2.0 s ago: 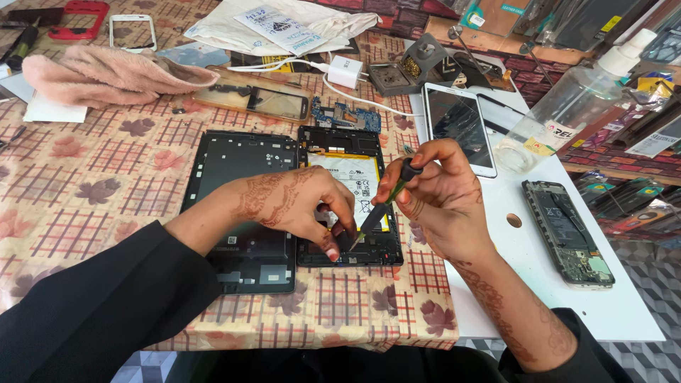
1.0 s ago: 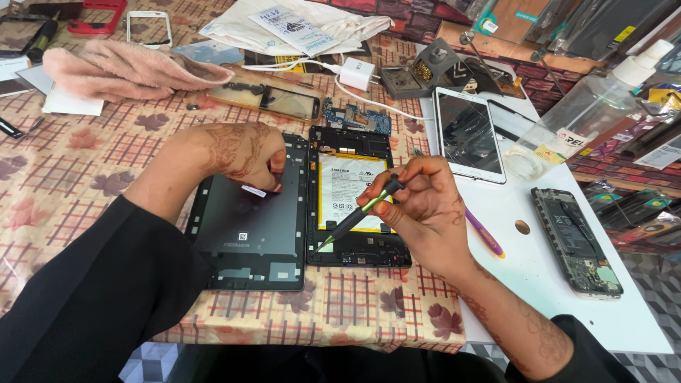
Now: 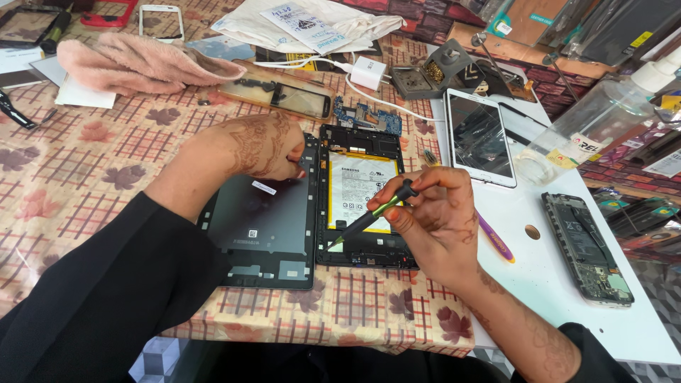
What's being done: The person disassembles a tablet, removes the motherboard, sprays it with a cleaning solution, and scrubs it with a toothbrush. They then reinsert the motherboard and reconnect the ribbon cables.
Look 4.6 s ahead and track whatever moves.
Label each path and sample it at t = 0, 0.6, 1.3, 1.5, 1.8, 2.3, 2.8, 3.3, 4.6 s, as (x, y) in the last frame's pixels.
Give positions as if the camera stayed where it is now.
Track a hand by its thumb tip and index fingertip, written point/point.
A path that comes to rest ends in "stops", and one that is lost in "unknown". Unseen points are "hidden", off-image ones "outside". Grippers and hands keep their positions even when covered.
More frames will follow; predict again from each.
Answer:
black and green screwdriver: (372, 214) (357, 220) (321, 214) (333, 213) (330, 209) (331, 210) (332, 209) (334, 207) (333, 214)
left hand: (299, 177)/(271, 168) (302, 181)/(283, 173) (303, 182)/(286, 175) (305, 183)/(291, 175) (310, 185)/(295, 175) (311, 186)/(301, 174) (311, 186)/(297, 176) (312, 190)/(308, 176) (309, 209)/(310, 194)
right hand: (390, 214)/(416, 186) (353, 244)/(380, 202) (327, 246)/(331, 199) (327, 235)/(349, 182) (330, 239)/(343, 184) (330, 240)/(343, 179) (335, 243)/(344, 187) (333, 230)/(351, 163) (325, 242)/(338, 175)

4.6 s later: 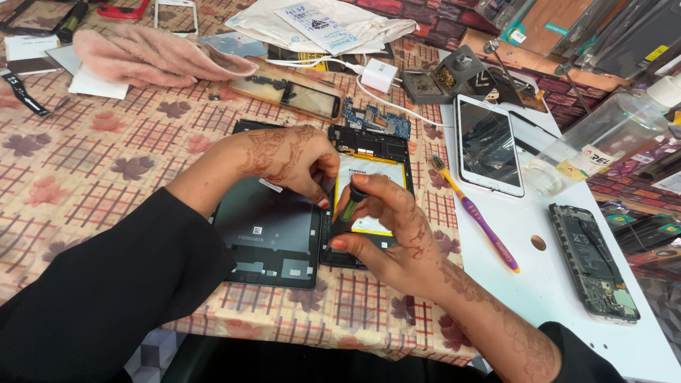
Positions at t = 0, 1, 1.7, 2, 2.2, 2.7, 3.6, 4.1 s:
black and green screwdriver: (347, 215) (377, 191) (456, 200) (452, 216) (454, 226) (454, 230) stops
left hand: (320, 209)/(322, 194) (320, 244)/(331, 240) (303, 172)/(290, 176) (304, 178)/(283, 185) (305, 182)/(286, 183) (306, 184)/(285, 183) (307, 184)/(288, 179) (314, 169)/(289, 167)
right hand: (337, 242)/(354, 176) (366, 212)/(411, 140) (445, 224)/(508, 161) (435, 236)/(494, 196) (441, 239)/(492, 202) (440, 241)/(495, 208) (455, 234)/(483, 202) (463, 224)/(487, 197)

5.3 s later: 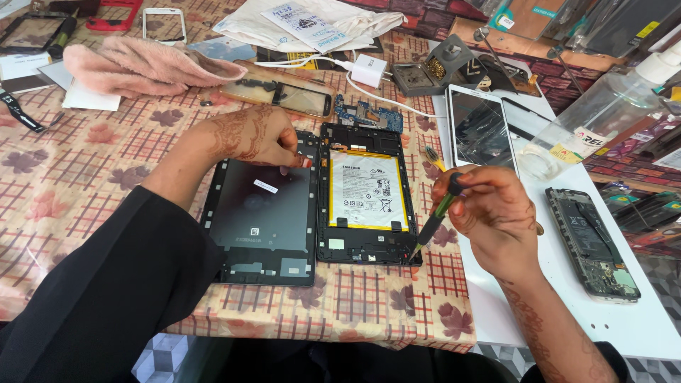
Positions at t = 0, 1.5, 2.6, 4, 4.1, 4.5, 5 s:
black and green screwdriver: (437, 217) (438, 218) (439, 208) (428, 210) (427, 213) (423, 213) (426, 225)
left hand: (304, 168)/(281, 168) (303, 173)/(280, 169) (339, 219)/(353, 201) (338, 233)/(342, 226) (323, 213)/(328, 204) (294, 186)/(283, 185) (305, 191)/(286, 184)
right hand: (449, 209)/(463, 181) (443, 218)/(468, 174) (462, 199)/(498, 177) (455, 198)/(485, 174) (453, 199)/(484, 173) (443, 201)/(473, 178) (440, 211)/(477, 196)

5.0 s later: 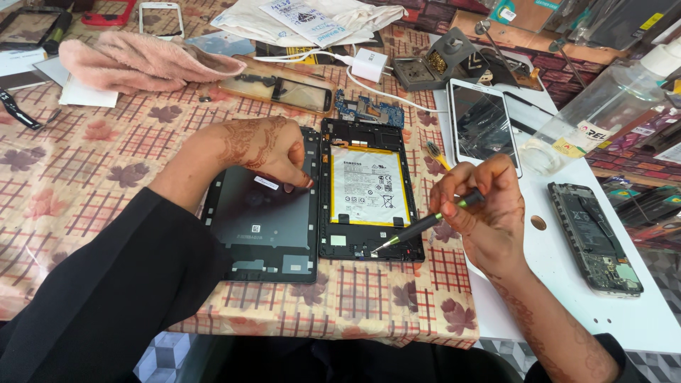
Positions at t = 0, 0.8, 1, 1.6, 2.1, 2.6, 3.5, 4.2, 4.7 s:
black and green screwdriver: (428, 222) (392, 277) (374, 285) (386, 284) (382, 282) (434, 232) (408, 214) (417, 205) (398, 258)
black tablet back cover: (263, 202) (248, 201) stops
black plastic board cover: (371, 245) (371, 245) (371, 245) (371, 245) (371, 245) (371, 245) (371, 245) (359, 250) (359, 255)
left hand: (306, 188)/(287, 181) (319, 214)/(296, 191) (318, 213)/(298, 189) (321, 211)/(296, 189) (327, 192)/(288, 181) (325, 193)/(315, 159) (295, 226)/(348, 150) (297, 228)/(341, 157) (301, 233)/(344, 159)
right hand: (442, 208)/(480, 193) (391, 297)/(399, 298) (391, 317)/(386, 306) (390, 302)/(395, 301) (404, 324)/(403, 308) (443, 233)/(494, 225) (419, 195)/(432, 176) (438, 187)/(431, 196) (387, 302)/(369, 227)

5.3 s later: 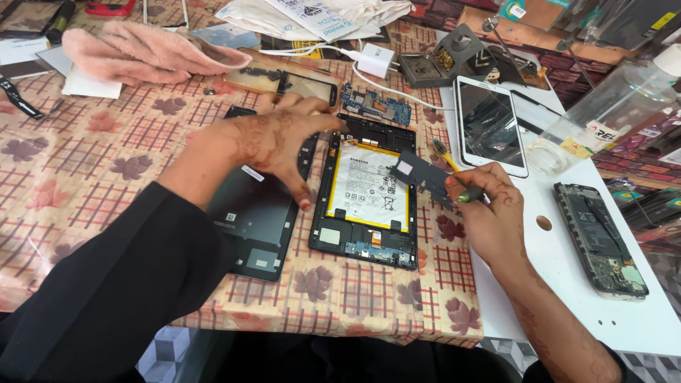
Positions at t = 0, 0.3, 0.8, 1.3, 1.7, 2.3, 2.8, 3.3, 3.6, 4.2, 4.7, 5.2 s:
black and green screwdriver: (468, 196) (459, 188) (436, 208) (421, 259) (461, 196) (427, 231) (418, 231) (401, 240) (412, 244) (388, 251) (387, 247) (441, 258)
opened tablet with battery: (368, 190) (368, 190) (368, 190) (361, 193) (365, 213) (365, 216) (365, 217) (363, 223) stops
black tablet back cover: (248, 195) (247, 194) (262, 185) (262, 190) (261, 197) stops
black plastic board cover: (426, 178) (442, 175) (432, 180) stops
left hand: (297, 212)/(339, 129) (283, 196)/(322, 116) (311, 184)/(321, 112) (313, 193)/(326, 116) (316, 203)/(334, 130) (320, 208)/(342, 143) (321, 211)/(340, 147) (320, 213)/(340, 149) stops
right hand: (450, 185)/(448, 182) (455, 195)/(462, 174) (445, 181)/(442, 178) (396, 240)/(367, 212) (429, 205)/(437, 183) (442, 231)/(441, 214) (414, 239)/(426, 222) (400, 247)/(408, 226) (412, 243)/(419, 227) (399, 257)/(393, 233) (397, 250)/(386, 234) (392, 239)/(417, 224)

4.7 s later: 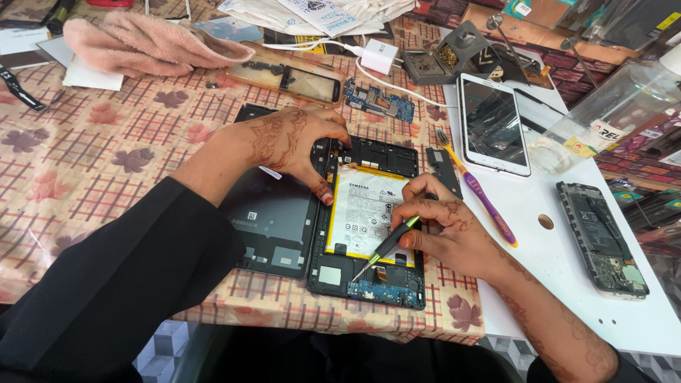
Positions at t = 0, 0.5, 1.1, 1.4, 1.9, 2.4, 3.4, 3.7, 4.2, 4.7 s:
black and green screwdriver: (390, 242) (445, 253) (397, 327) (385, 323) (404, 247) (426, 161) (448, 111) (428, 134) (404, 152) (350, 138)
narrow blue circuit board: (382, 292) (382, 292) hidden hidden hidden (367, 181) (377, 125) stops
left hand: (322, 208)/(344, 144) (322, 207)/(345, 146) (321, 208)/(344, 144) (322, 208)/(344, 145) (319, 206)/(345, 144) (353, 193)/(356, 174) (339, 141)/(341, 102) (294, 129)/(301, 109) (262, 119)/(287, 115) (341, 110)/(351, 103)
right hand: (400, 244)/(391, 228) (396, 233)/(422, 219) (374, 296)/(343, 287) (367, 297)/(343, 287) (365, 246)/(369, 252) (393, 178)/(403, 166) (446, 146)/(444, 125) (393, 222)/(416, 159) (380, 254)/(396, 175) (368, 206)/(368, 155)

